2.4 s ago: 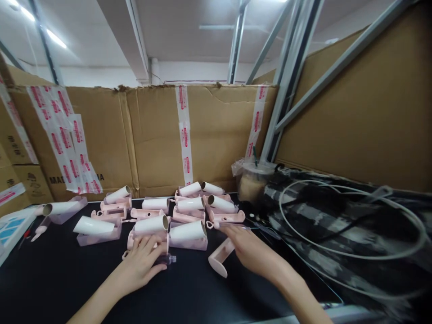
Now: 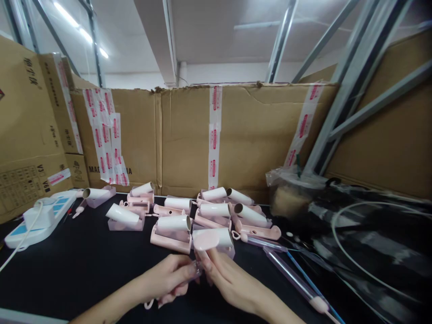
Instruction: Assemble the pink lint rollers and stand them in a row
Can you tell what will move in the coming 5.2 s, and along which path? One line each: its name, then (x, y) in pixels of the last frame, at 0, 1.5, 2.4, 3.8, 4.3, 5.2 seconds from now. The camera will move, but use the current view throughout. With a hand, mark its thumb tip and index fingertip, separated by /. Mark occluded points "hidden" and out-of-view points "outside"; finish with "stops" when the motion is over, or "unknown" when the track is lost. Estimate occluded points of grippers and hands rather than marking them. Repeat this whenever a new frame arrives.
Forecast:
pink lint roller frame: (205, 245) (185, 274) (189, 276) stops
translucent roller handle with loop: (177, 282) (166, 265) (141, 258) stops
white lint paper roll: (219, 238) (221, 228) (181, 227) (190, 242) (176, 235) (183, 248)
round pink end cap: hidden hidden (207, 235) (201, 236) (172, 204) (188, 219)
left hand: (197, 263)/(198, 280) (174, 270)/(175, 261) (184, 218)/(180, 210) (200, 246)/(200, 227) (177, 212)/(173, 208) (193, 225)/(190, 212)
right hand: (203, 259)/(198, 263) (221, 236)/(216, 220) (212, 237)/(207, 238) (203, 228)/(196, 228) (239, 226)/(232, 226) (202, 231)/(194, 220)

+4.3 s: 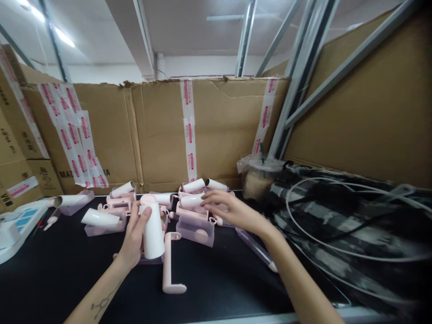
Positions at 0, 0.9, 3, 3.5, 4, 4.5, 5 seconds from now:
white lint paper roll: (153, 230) (159, 241) (149, 240) stops
round pink end cap: (147, 202) (163, 213) hidden hidden hidden hidden hidden
left hand: (152, 208)/(149, 205) (168, 218)/(167, 207) (146, 208)/(157, 210) stops
right hand: (210, 213)/(205, 213) (175, 223)/(167, 214) unknown

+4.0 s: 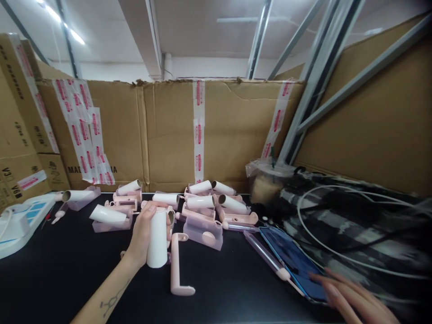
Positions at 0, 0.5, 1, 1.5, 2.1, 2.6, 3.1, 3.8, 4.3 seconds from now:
white lint paper roll: (157, 238) (158, 239) (158, 239) (157, 239) (157, 239) (152, 232) (167, 215) (166, 213) (169, 215)
round pink end cap: (209, 238) (209, 238) (209, 238) (209, 238) (209, 238) (209, 238) (209, 238) (206, 231) (202, 207)
left hand: (156, 205)/(163, 207) (158, 205)/(164, 207) (158, 206)/(164, 207) (158, 206)/(165, 207) (157, 206)/(164, 208) (150, 208)/(156, 199) (153, 202)/(153, 200) (160, 204)/(162, 202) (163, 207)/(163, 205)
right hand: (320, 285)/(312, 280) (342, 299)/(325, 286) (339, 305)/(320, 290) unknown

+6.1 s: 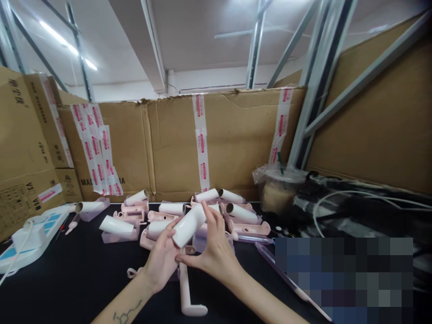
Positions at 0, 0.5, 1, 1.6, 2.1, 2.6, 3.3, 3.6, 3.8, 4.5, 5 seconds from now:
pink lint roller frame: (185, 288) (185, 288) (185, 288) (185, 288) (185, 288) (185, 288) (191, 232) (190, 245) (191, 248) (192, 260) (182, 247)
translucent roller handle with loop: (140, 273) (140, 273) (140, 273) (140, 273) (140, 273) (140, 273) (163, 259) (166, 267) (167, 272) (186, 291) (182, 284)
white lint paper roll: (188, 226) (245, 202) (243, 204) (211, 220) (234, 211) (232, 214) (219, 234) (207, 225) (198, 226) (192, 240) (181, 231)
round pink end cap: hidden (253, 211) (243, 219) (205, 241) (241, 225) (237, 230) (237, 257) (223, 235) (213, 234) (211, 245) (200, 231)
translucent purple roller cover: (200, 241) (218, 244) (219, 220) (203, 238) (213, 249) (206, 259) (199, 271) stops
left hand: (176, 228)/(180, 211) (208, 248)/(208, 216) (216, 233)/(210, 209) (192, 214)/(202, 210) (206, 236)/(202, 220) (194, 260)/(199, 248) (185, 234)/(183, 219) (181, 228)/(198, 244) (182, 228)/(198, 243) (177, 228)/(184, 228) (172, 223)/(174, 218)
right hand: (182, 252)/(205, 201) (242, 209)/(246, 188) (244, 218)/(249, 189) (208, 237)/(219, 201) (240, 224)/(234, 193) (240, 230)/(233, 195) (247, 259)/(215, 206) (226, 233)/(206, 211) (215, 231)/(200, 213) (211, 240)/(189, 225) (200, 226)/(201, 240)

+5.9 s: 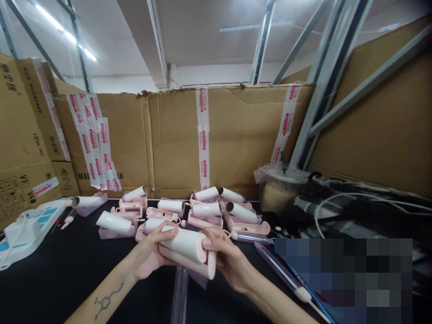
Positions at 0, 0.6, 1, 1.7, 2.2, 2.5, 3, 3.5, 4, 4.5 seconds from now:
pink lint roller frame: (186, 263) (187, 266) (179, 245) (182, 251) (196, 231) (230, 210) (223, 208) (213, 231) (206, 238) (206, 241)
translucent roller handle with loop: (180, 297) (177, 302) (179, 288) (179, 293) (201, 275) (250, 249) (255, 243) (251, 258) (255, 269) (258, 271)
white lint paper roll: (183, 243) (183, 244) (176, 229) (180, 234) (200, 215) (236, 194) (220, 191) (201, 220) (192, 233) (192, 236)
round pink end cap: (202, 248) (202, 248) (198, 230) (204, 238) (228, 217) hidden hidden hidden hidden hidden
translucent purple roller cover: (199, 279) (199, 279) (199, 279) (199, 279) (199, 279) (199, 279) (214, 276) (181, 221) (180, 228) (180, 229)
left hand: (177, 230)/(177, 229) (175, 231)/(175, 230) (172, 224)/(169, 217) (177, 229)/(171, 225) (184, 239)/(187, 224) (209, 297)/(203, 252) (213, 303)/(206, 265) (170, 219)/(168, 204) (173, 228)/(167, 205) (171, 232)/(164, 204)
right hand: (202, 242)/(220, 247) (201, 240)/(221, 251) (209, 240)/(203, 220) (192, 248)/(194, 226) (214, 219)/(212, 203) (241, 197)/(224, 200) (233, 204)/(231, 209) (219, 225)/(211, 216) (205, 241)/(198, 232) (206, 246)/(199, 240)

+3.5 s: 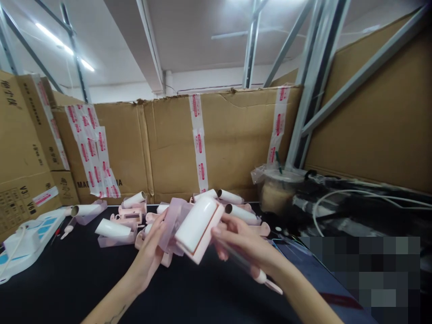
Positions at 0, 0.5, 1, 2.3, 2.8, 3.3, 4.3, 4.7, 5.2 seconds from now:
pink lint roller frame: (207, 235) (200, 242) (201, 244) (128, 257) (56, 252) (66, 245) stops
translucent roller handle with loop: (243, 260) (245, 270) (248, 272) (124, 226) (51, 230) (58, 220) stops
white lint paper roll: (196, 224) (187, 238) (187, 241) (137, 265) (65, 259) (73, 250) stops
translucent purple roller cover: (173, 226) (172, 233) (172, 234) (139, 266) (67, 259) (75, 251) stops
pink lint roller frame: (154, 251) (154, 251) (154, 251) (154, 251) (154, 251) (154, 251) (156, 259) (155, 261) (148, 246)
translucent roller handle with loop: (203, 231) (203, 231) (203, 231) (203, 231) (203, 231) (203, 231) (204, 235) (201, 230) (190, 244)
left hand: (166, 224)/(165, 209) (169, 234)/(164, 210) (167, 238)/(160, 209) (130, 270)/(126, 245) (67, 258)/(39, 251) unknown
right hand: (213, 228)/(206, 219) (201, 245)/(194, 236) (201, 250)/(195, 245) (208, 231)/(192, 225) (210, 232)/(199, 221) (229, 204)/(225, 202) (195, 236)/(195, 231) (201, 229)/(200, 224) (188, 226)/(180, 223)

